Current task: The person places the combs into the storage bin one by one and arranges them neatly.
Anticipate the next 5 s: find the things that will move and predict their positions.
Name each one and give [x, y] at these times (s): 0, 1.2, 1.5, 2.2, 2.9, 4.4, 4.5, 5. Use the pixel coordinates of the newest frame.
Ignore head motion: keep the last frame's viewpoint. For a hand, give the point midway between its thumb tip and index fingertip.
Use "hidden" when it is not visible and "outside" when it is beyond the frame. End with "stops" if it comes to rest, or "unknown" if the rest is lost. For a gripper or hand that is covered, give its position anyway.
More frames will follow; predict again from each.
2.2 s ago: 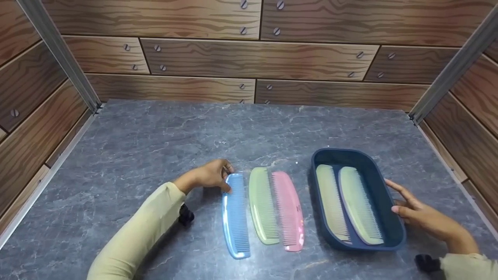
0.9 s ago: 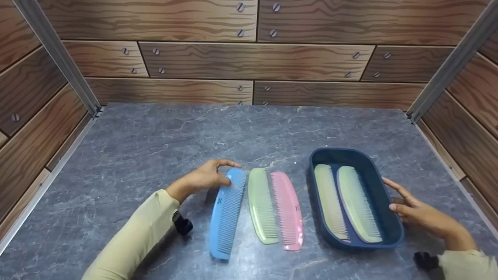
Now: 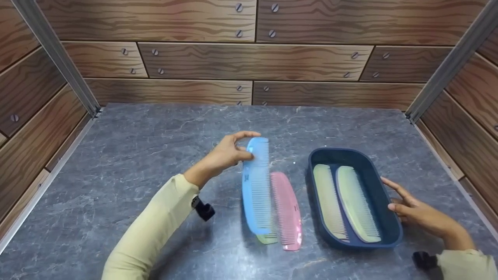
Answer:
blue comb: [257, 186] [325, 178] [330, 186] [332, 197] [330, 197] [330, 203] stops
left hand: [264, 151] [324, 144] [332, 152] [336, 165] [331, 163] [308, 160] [304, 162] [283, 166]

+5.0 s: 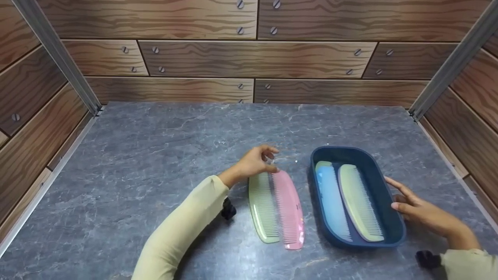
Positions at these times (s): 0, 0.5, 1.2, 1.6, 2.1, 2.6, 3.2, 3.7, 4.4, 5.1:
light green comb: [263, 205] [263, 205] [263, 205] [263, 205] [263, 207] [262, 208] [261, 209] [261, 210] [263, 212] [273, 210]
left hand: [285, 165] [270, 171] [265, 179] [266, 180] [265, 182] [267, 180] [269, 181] [269, 181] [271, 180] [282, 178]

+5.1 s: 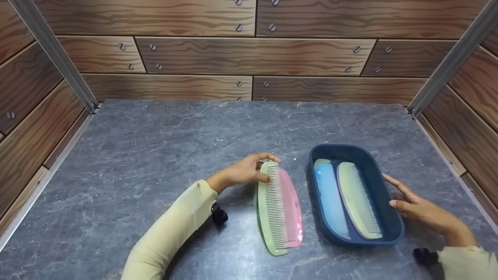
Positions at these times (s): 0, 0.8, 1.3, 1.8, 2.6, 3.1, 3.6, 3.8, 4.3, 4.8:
light green comb: [272, 208] [290, 184] [310, 170] [329, 173] [356, 190] [362, 195] stops
left hand: [280, 176] [303, 148] [320, 134] [336, 138] [359, 155] [365, 161] [366, 162] [364, 163] [359, 165] [357, 165]

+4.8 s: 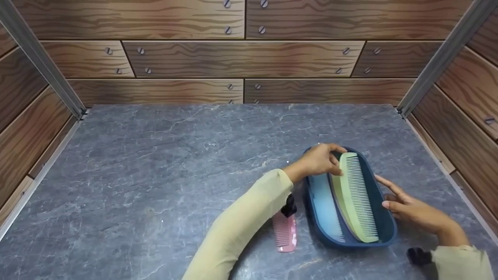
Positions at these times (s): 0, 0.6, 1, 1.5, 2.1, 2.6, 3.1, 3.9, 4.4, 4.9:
pink comb: [282, 221] [282, 221] [282, 221] [282, 221] [282, 221] [282, 221] [282, 221] [279, 215] [279, 214] [288, 212]
left hand: [349, 166] [345, 160] [342, 158] [324, 160] [295, 167] [286, 171] [283, 178] [280, 184] stops

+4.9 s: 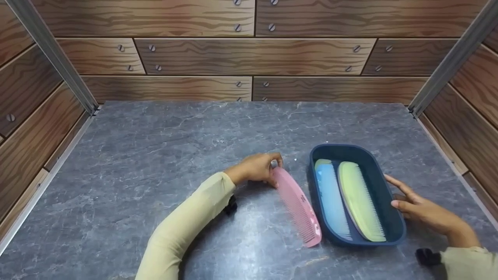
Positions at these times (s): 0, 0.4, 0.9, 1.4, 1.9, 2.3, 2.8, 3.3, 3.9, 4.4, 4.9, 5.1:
pink comb: [298, 206] [296, 208] [282, 215] [281, 214] [284, 210] [286, 210] [298, 200] [312, 182] [329, 182] [333, 187] [333, 193] [332, 191]
left hand: [286, 180] [283, 179] [280, 181] [282, 182] [283, 177] [287, 175] [298, 161] [312, 143] [329, 146] [334, 152] [335, 158] [332, 158]

